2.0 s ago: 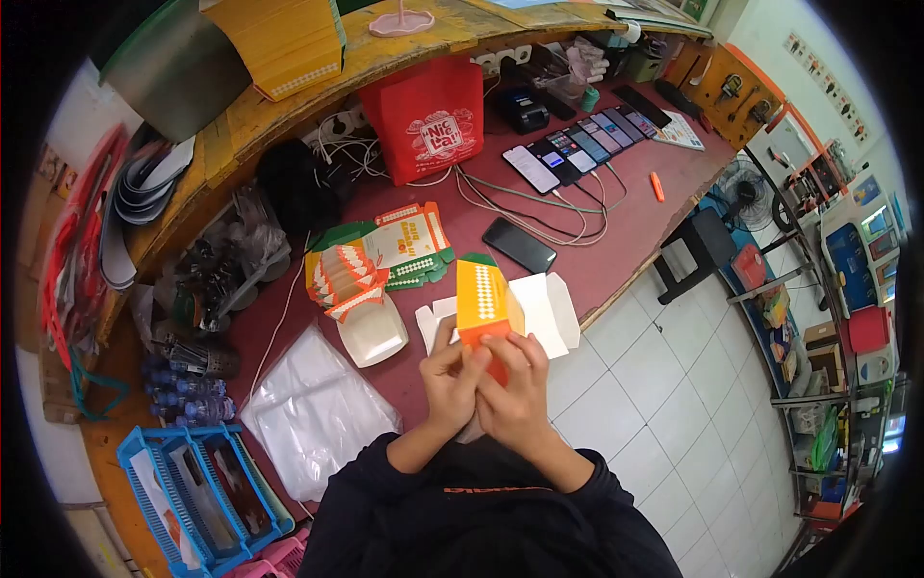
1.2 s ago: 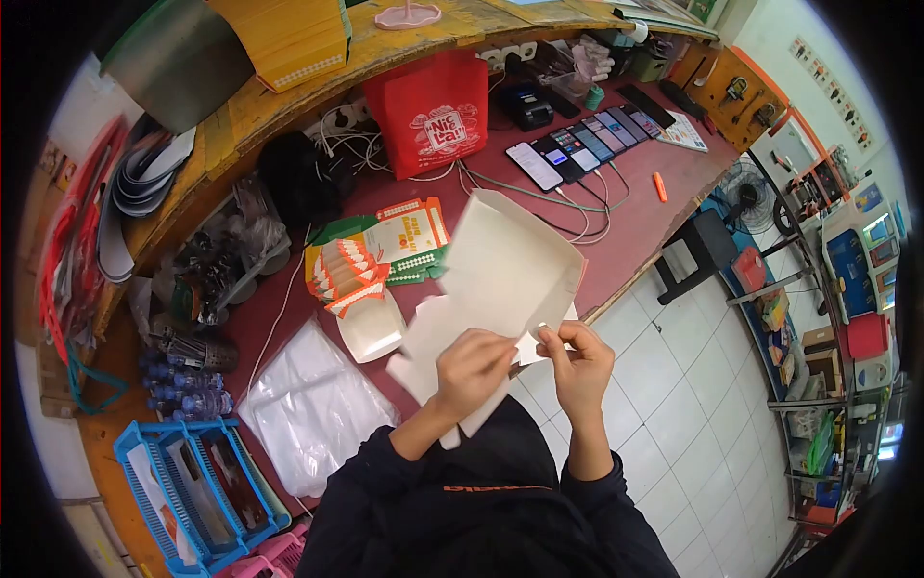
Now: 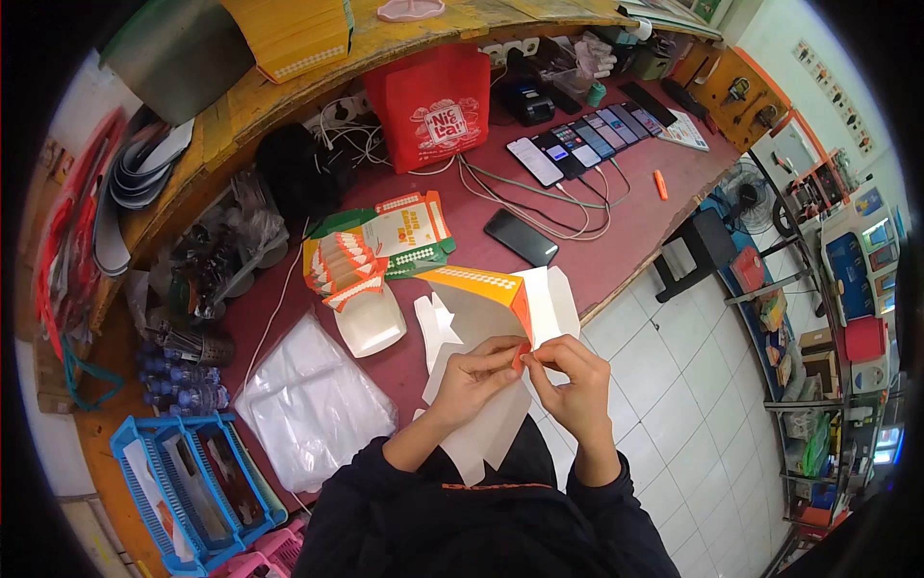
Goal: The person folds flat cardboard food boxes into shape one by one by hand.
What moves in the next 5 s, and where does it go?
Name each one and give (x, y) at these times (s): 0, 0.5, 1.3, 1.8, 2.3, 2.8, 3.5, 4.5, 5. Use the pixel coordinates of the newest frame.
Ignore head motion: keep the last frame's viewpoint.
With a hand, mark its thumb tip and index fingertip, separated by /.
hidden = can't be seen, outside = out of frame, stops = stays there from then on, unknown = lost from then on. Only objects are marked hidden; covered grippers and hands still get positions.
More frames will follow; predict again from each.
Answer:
orange, yellow and green cardboard food box: (479, 335) (453, 311) (502, 270) (432, 314) (431, 315) (482, 334) (449, 349) (462, 302) (436, 359)
left hand: (516, 371)/(528, 350) (490, 344)/(496, 322) (517, 358)/(512, 356) (510, 365)/(523, 355) (479, 344)/(499, 336) (506, 362)/(499, 327) (488, 352)/(484, 348) (420, 311)/(427, 296) (499, 372)/(489, 347)
right hand: (531, 357)/(538, 357) (477, 406)/(493, 333) (544, 342)/(547, 335) (532, 354)/(534, 350) (501, 388)/(504, 343) (524, 347)/(530, 341) (511, 353)/(514, 348) (528, 345)/(538, 325) (513, 351)/(516, 348)

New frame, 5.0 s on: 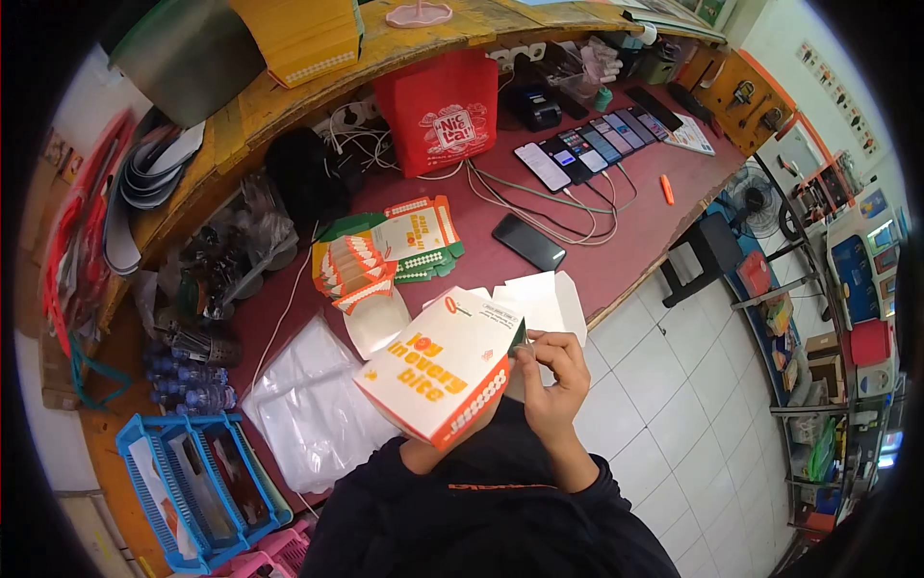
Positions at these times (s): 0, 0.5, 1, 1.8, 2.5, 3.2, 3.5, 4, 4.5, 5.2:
orange, yellow and green cardboard food box: (445, 361) (443, 323) (456, 363) (437, 316) (502, 343) (461, 425) (463, 411) (392, 296) (376, 305) (377, 314)
left hand: (506, 374)/(498, 350) (498, 362)/(488, 341) (503, 362)/(500, 342) (499, 355)/(509, 347) (503, 405)/(507, 399) (461, 394)/(464, 398) (443, 408)/(455, 429) (340, 329)/(342, 314) (347, 323)/(318, 299) (480, 366)/(483, 339)
right hand: (521, 354)/(523, 351) (512, 373)/(514, 356) (521, 346)/(528, 332) (517, 342)/(525, 351) (507, 344)/(521, 315) (505, 380)/(512, 394) (467, 353)/(468, 348) (411, 317)/(421, 310) (386, 290)/(393, 267) (553, 332)/(576, 311)

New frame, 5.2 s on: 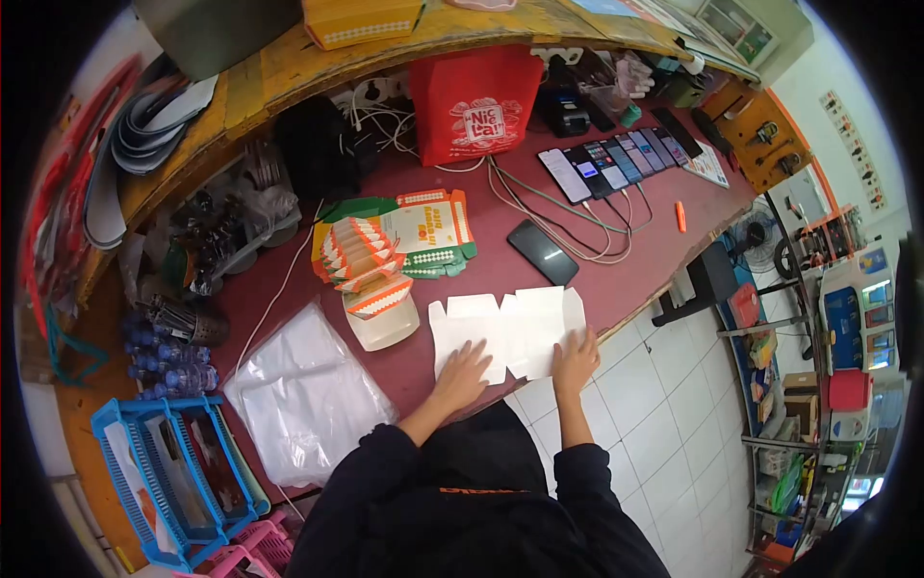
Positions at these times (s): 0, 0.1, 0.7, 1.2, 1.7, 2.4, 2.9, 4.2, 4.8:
orange, yellow and green cardboard food box: (507, 332) (514, 333) (526, 345) (562, 393) (555, 408) (543, 354) (571, 376) (561, 348) (503, 386)
left hand: (484, 378)/(491, 351) (490, 384)/(496, 355) (539, 374)/(540, 354) (533, 384)/(529, 373) (529, 391)/(537, 371) (499, 346)/(503, 328) (561, 393)/(562, 380) (558, 405)/(552, 396) (550, 393)/(556, 379)
right hand: (558, 349)/(584, 332) (559, 350)/(580, 335) (546, 366)/(554, 344) (557, 381)/(560, 380) (547, 396)/(549, 388) (545, 377)/(560, 352) (593, 372)/(585, 370) (567, 391)/(572, 396) (570, 389)/(574, 383)

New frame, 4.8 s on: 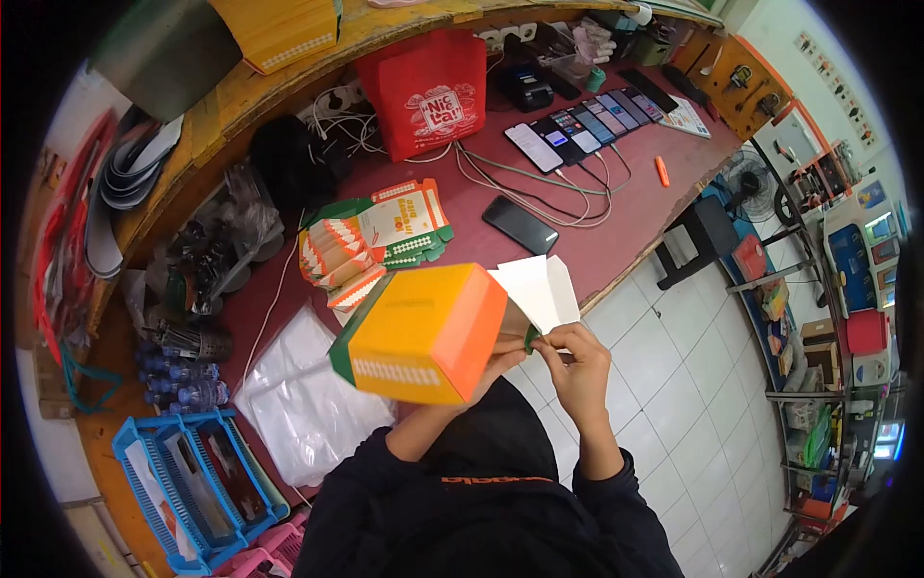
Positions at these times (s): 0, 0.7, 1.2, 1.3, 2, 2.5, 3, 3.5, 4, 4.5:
orange, yellow and green cardboard food box: (430, 334) (529, 316) (506, 344) (476, 344) (474, 356) (492, 314) (453, 311) (447, 361) (451, 312) (462, 341)
left hand: (520, 353)/(525, 339) (480, 317)/(501, 309) (512, 333)/(510, 322) (514, 337)/(512, 331) (509, 359)/(504, 335) (434, 293)/(446, 280) (499, 330)/(486, 311) (499, 347)/(492, 333) (483, 325)/(476, 311) (509, 344)/(511, 325)
right hand: (539, 346)/(541, 339) (556, 339)/(574, 316) (549, 334)/(556, 328) (545, 337)/(548, 333) (521, 354)/(524, 340) (521, 350)/(531, 303) (538, 334)/(540, 328) (521, 346)/(524, 339) (504, 356)/(515, 334) (535, 331)/(532, 332)

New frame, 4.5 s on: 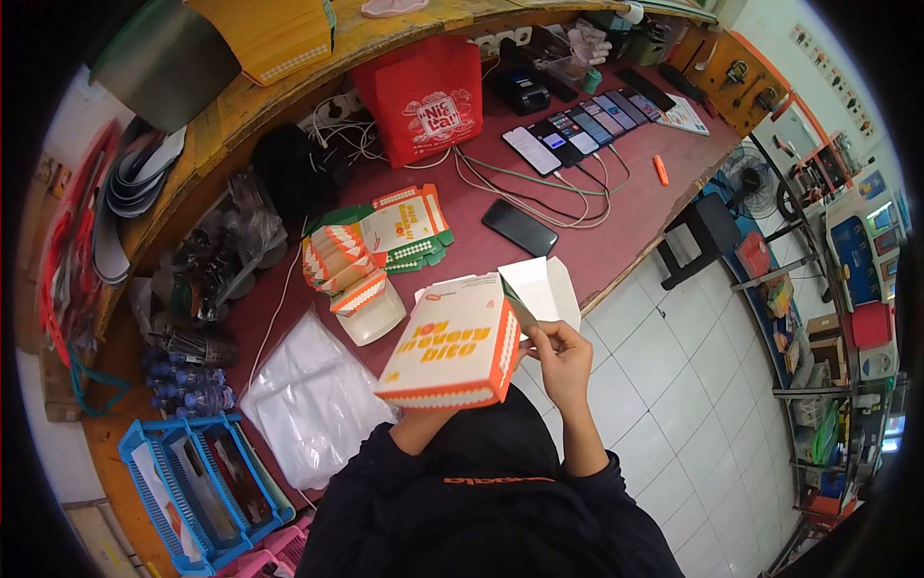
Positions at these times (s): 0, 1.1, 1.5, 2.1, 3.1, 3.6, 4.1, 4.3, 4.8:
orange, yellow and green cardboard food box: (459, 341) (440, 316) (435, 340) (506, 351) (503, 390) (424, 355) (363, 288) (370, 294) (360, 304)
left hand: (506, 343)/(508, 324) (510, 360)/(519, 342) (502, 351)/(509, 332) (506, 418)/(503, 410) (475, 364)/(502, 384) (391, 356)/(403, 360) (341, 317)/(321, 289) (344, 311)/(310, 294) (449, 344)/(443, 324)
right hand: (532, 330)/(529, 331) (528, 340)/(530, 339) (519, 352)/(522, 345) (506, 353)/(524, 329) (527, 312)/(529, 310) (452, 374)/(450, 352) (377, 272)/(383, 257) (379, 284)/(383, 264) (554, 318)/(583, 296)

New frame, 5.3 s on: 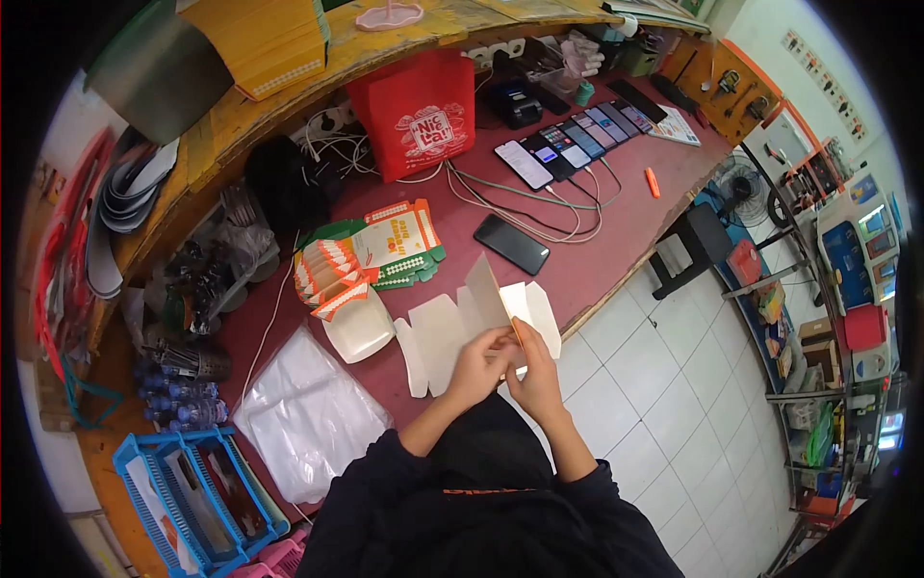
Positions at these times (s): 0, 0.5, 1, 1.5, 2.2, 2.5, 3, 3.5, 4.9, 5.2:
orange, yellow and green cardboard food box: (465, 324) (497, 354) (488, 364) (482, 369) (471, 330) (477, 333) (489, 303) (468, 364) (474, 374) (472, 376)
left hand: (514, 353)/(517, 335) (488, 347)/(481, 340) (503, 380)/(505, 362) (510, 384)/(511, 362) (510, 366)/(502, 355) (515, 374)/(510, 364) (515, 364)/(514, 354) (509, 373)/(509, 355) (504, 392)/(511, 379) (501, 390)/(509, 379)
right hand: (517, 354)/(521, 324) (539, 362)/(543, 354) (525, 376)/(530, 375) (522, 380)/(526, 376) (535, 351)/(543, 338) (545, 355)/(545, 355) (555, 349)/(559, 353) (528, 370)/(528, 360) (519, 392)/(524, 387) (519, 397)/(521, 388)

